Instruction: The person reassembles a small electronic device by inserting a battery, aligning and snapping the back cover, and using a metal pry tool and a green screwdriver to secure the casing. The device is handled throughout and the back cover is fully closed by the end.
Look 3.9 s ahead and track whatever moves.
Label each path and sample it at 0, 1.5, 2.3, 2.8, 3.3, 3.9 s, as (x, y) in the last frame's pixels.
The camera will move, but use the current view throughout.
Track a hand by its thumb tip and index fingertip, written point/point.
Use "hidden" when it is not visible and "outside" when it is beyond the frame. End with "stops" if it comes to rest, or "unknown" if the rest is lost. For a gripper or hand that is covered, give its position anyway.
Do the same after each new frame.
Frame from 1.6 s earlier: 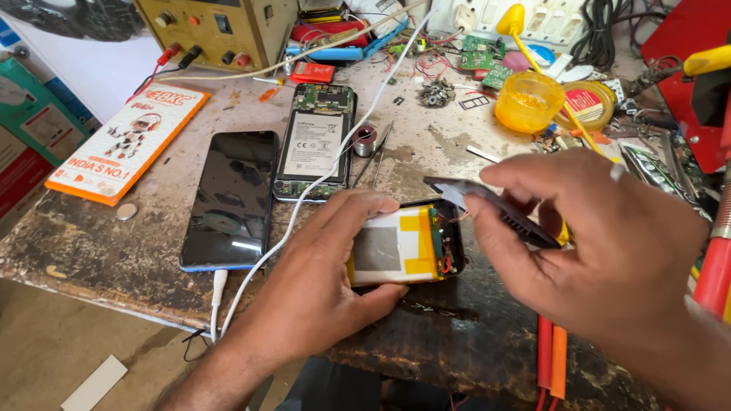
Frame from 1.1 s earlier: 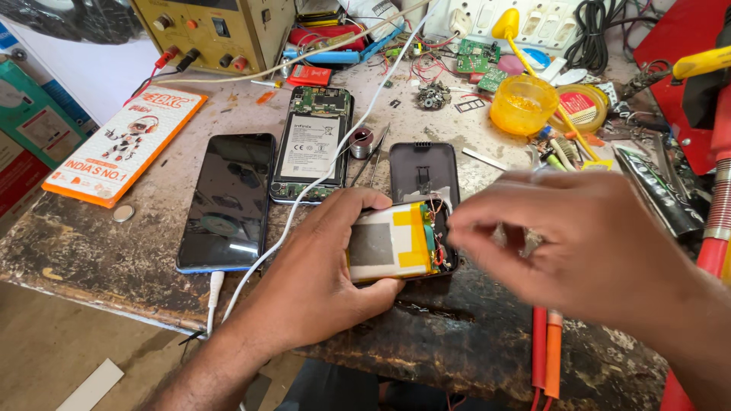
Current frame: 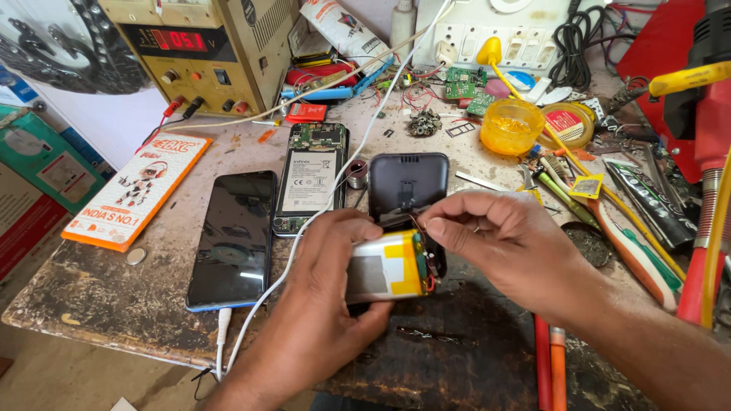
purple power bank casing with circuit board: (394, 263) (467, 285) (454, 261) (428, 232) (425, 233) (438, 238)
silver battery with yellow tape: (379, 267) (435, 279) (414, 264) (412, 229) (416, 229) (424, 233)
purple back cover with black ring: (408, 187) (438, 231) (451, 223) (451, 177) (468, 171) (479, 186)
left hand: (385, 302)/(373, 229) (454, 334)/(444, 247) (450, 313)/(434, 228) (426, 273)/(418, 204) (419, 270)/(418, 208) (429, 274)/(433, 206)
right hand: (435, 231)/(420, 224) (484, 225)/(464, 163) (494, 308)/(473, 207) (471, 273)/(459, 192) (467, 282)/(463, 194) (481, 281)/(475, 206)

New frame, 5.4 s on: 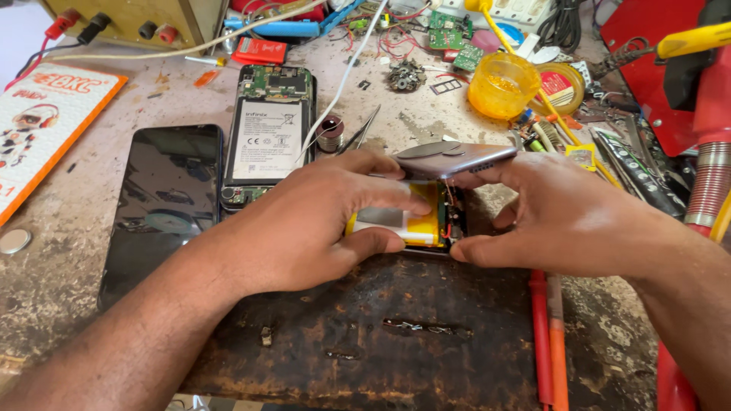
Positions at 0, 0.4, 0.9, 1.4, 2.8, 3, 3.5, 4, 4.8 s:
purple power bank casing with circuit board: (407, 217) (406, 219) (409, 220) (412, 218) (404, 219) (404, 217) (399, 219) (396, 219) (400, 197)
silver battery with yellow tape: (393, 215) (393, 215) (394, 217) (398, 215) (394, 217) (394, 218) (387, 216) (386, 214) (377, 200)
purple back cover with black ring: (455, 159) (449, 161) (453, 162) (457, 161) (445, 161) (441, 161) (434, 164) (442, 161) (413, 104)
left hand: (396, 250)/(422, 211) (388, 247)/(421, 216) (388, 249)/(422, 222) (403, 250)/(425, 224) (420, 253)/(429, 202) (419, 237)/(424, 192) (420, 279)/(426, 203) (412, 277)/(436, 215) (384, 261)/(418, 184)
right hand: (444, 256)/(446, 180) (442, 258)/(446, 184) (455, 211)/(431, 190) (454, 216)/(431, 197) (438, 238)/(429, 198) (433, 240)/(419, 188) (433, 241)/(420, 197) (466, 196)/(441, 188) (464, 186)/(452, 138)

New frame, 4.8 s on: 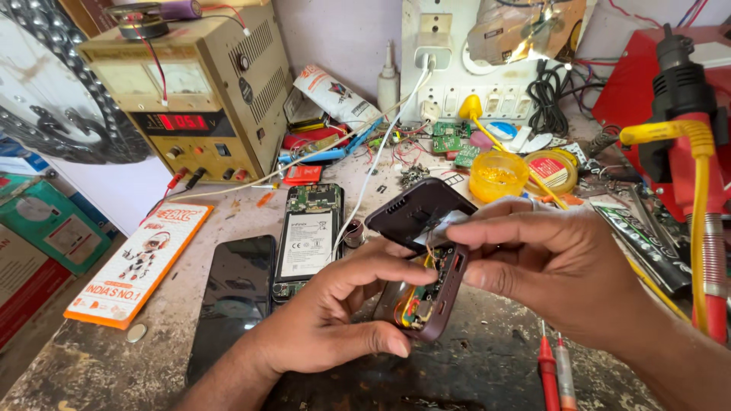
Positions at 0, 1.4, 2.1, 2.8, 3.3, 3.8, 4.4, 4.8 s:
purple power bank casing with circuit board: (418, 291) (425, 287) (426, 291) (424, 295) (417, 284) (417, 280) (410, 266) (422, 281)
silver battery with yellow tape: (395, 297) (400, 291) (401, 294) (403, 297) (399, 287) (404, 279) (401, 267) (413, 280)
purple back cover with black ring: (420, 213) (436, 212) (439, 212) (456, 224) (464, 215) (454, 212) (441, 212) (467, 228)
flat metal pry tool: hidden hidden (618, 227) (612, 241) (604, 222) (600, 208) (579, 171) (542, 193)
left hand: (404, 353)/(430, 280) (408, 338)/(431, 265) (401, 343)/(433, 265) (415, 362)/(438, 268) (429, 347)/(430, 262) (434, 330)/(443, 263) (437, 314)/(437, 253) (445, 330)/(450, 260)
right hand: (478, 276)/(460, 235) (506, 221)/(496, 197) (537, 255)/(558, 233) (529, 259)/(549, 248) (525, 246)/(554, 225) (530, 234)/(550, 215) (536, 214)/(536, 208) (488, 253)/(493, 221)

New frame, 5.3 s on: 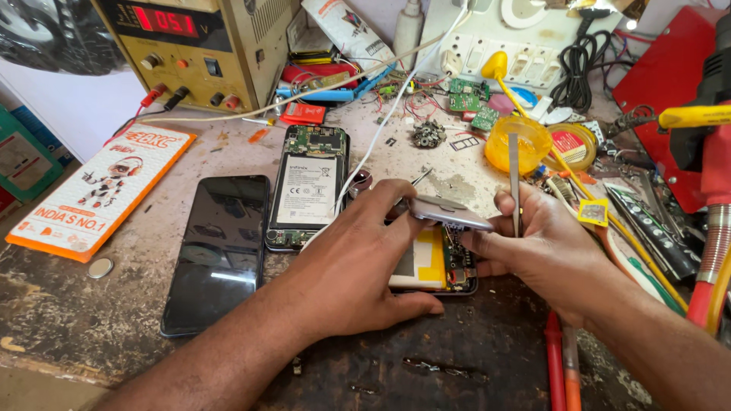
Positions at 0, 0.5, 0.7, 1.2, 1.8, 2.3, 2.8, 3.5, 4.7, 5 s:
purple power bank casing with circuit board: (423, 259) (425, 262) (425, 272) (428, 274) (433, 283) (433, 283) (433, 283) (408, 291) (423, 293) (430, 285)
silver battery with yellow tape: (411, 258) (416, 263) (424, 279) (419, 284) (400, 277) (400, 277) (400, 277) (384, 301) (397, 273) (407, 259)
purple back cover with black ring: (450, 212) (450, 219) (440, 234) (443, 228) (422, 246) (415, 272) (404, 282) (392, 255) (446, 268) (452, 277)
flat metal pry tool: (515, 188) (501, 188) (493, 201) (507, 181) (527, 195) (514, 201) (469, 218) (471, 207) (482, 251) (482, 263)
left hand: (434, 313)/(425, 210) (413, 263)/(414, 235) (398, 274)/(405, 248) (418, 263)/(412, 252) (418, 318)/(442, 198) (403, 361)/(457, 235) (420, 368)/(443, 258) (364, 306)/(429, 205) (412, 336)/(429, 169) (407, 318)/(455, 165)
right hand: (472, 234)/(501, 214) (461, 247)/(491, 233) (450, 249)/(482, 233) (485, 223)/(489, 219) (487, 238)/(512, 219) (513, 177)/(495, 226) (457, 207)/(443, 231) (462, 226)/(443, 218) (486, 299)/(477, 248) (496, 312)/(462, 258)

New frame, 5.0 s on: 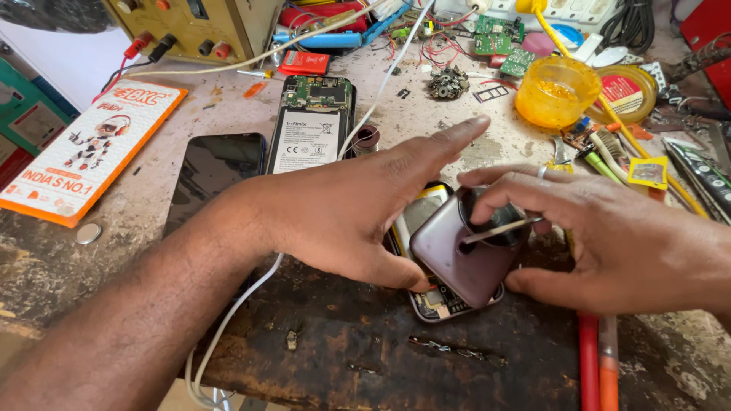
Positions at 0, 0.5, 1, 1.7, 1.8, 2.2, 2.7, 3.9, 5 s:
silver battery with yellow tape: (417, 223) (431, 234) (422, 241) (425, 244) (425, 244) (426, 246) (429, 247) (436, 240) (435, 239)
purple back cover with black ring: (471, 243) (506, 237) (502, 242) (501, 243) (501, 244) (500, 245) (510, 244) (519, 249) (519, 254)
flat metal pry tool: (505, 228) (523, 218) (541, 211) (545, 253) (547, 253) (540, 252) (564, 245) (569, 269) (544, 263)
left hand: (418, 287)/(478, 113) (412, 279)/(480, 129) (416, 277)/(485, 163) (420, 270)/(480, 186) (420, 269)/(480, 187) (423, 270)/(480, 188) (426, 285)/(485, 186) (440, 267)/(488, 200) (443, 263)/(495, 207)
right hand: (519, 282)/(482, 223) (539, 281)/(516, 213) (543, 247)/(522, 208) (534, 272)/(532, 249) (539, 273)/(537, 250) (532, 274)/(527, 257) (512, 262)/(499, 235) (554, 289)/(550, 261) (524, 278)/(517, 253)

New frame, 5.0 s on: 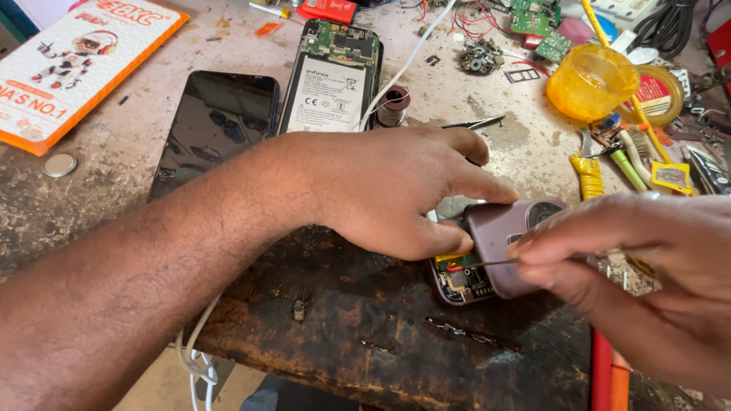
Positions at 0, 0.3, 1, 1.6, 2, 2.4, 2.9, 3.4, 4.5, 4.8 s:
purple power bank casing with circuit board: (465, 249) (463, 250) (463, 249) (455, 244) (466, 246) (463, 252) (463, 258) (465, 258) (477, 264) (477, 263)
silver battery with yellow tape: (452, 220) (450, 222) (447, 220) (442, 222) (450, 227) (441, 232) (433, 243) (428, 253) hidden hidden
purple back cover with black ring: (522, 245) (519, 247) (514, 246) (514, 248) (522, 242) (514, 236) (489, 240) (478, 240) (507, 235) (506, 234)
flat metal pry tool: (560, 257) (583, 245) (570, 234) (556, 203) (570, 209) (574, 210) (538, 218) (533, 223) (645, 266) (646, 257)
left hand: (453, 247)/(510, 195) (454, 249)/(514, 192) (449, 250)/(509, 192) (442, 251)/(511, 194) (462, 266)/(523, 180) (457, 262)/(520, 194) (441, 277)/(522, 202) (450, 290)/(524, 192) (466, 300)/(525, 215) (468, 299)/(528, 212)
right hand: (536, 269)/(534, 244) (571, 270)/(570, 244) (540, 251)/(537, 231) (551, 302)/(536, 209) (570, 296)/(534, 219) (557, 279)/(525, 218) (540, 281)/(521, 225) (526, 279)/(528, 225) (621, 266)/(653, 242) (613, 261)/(639, 245)

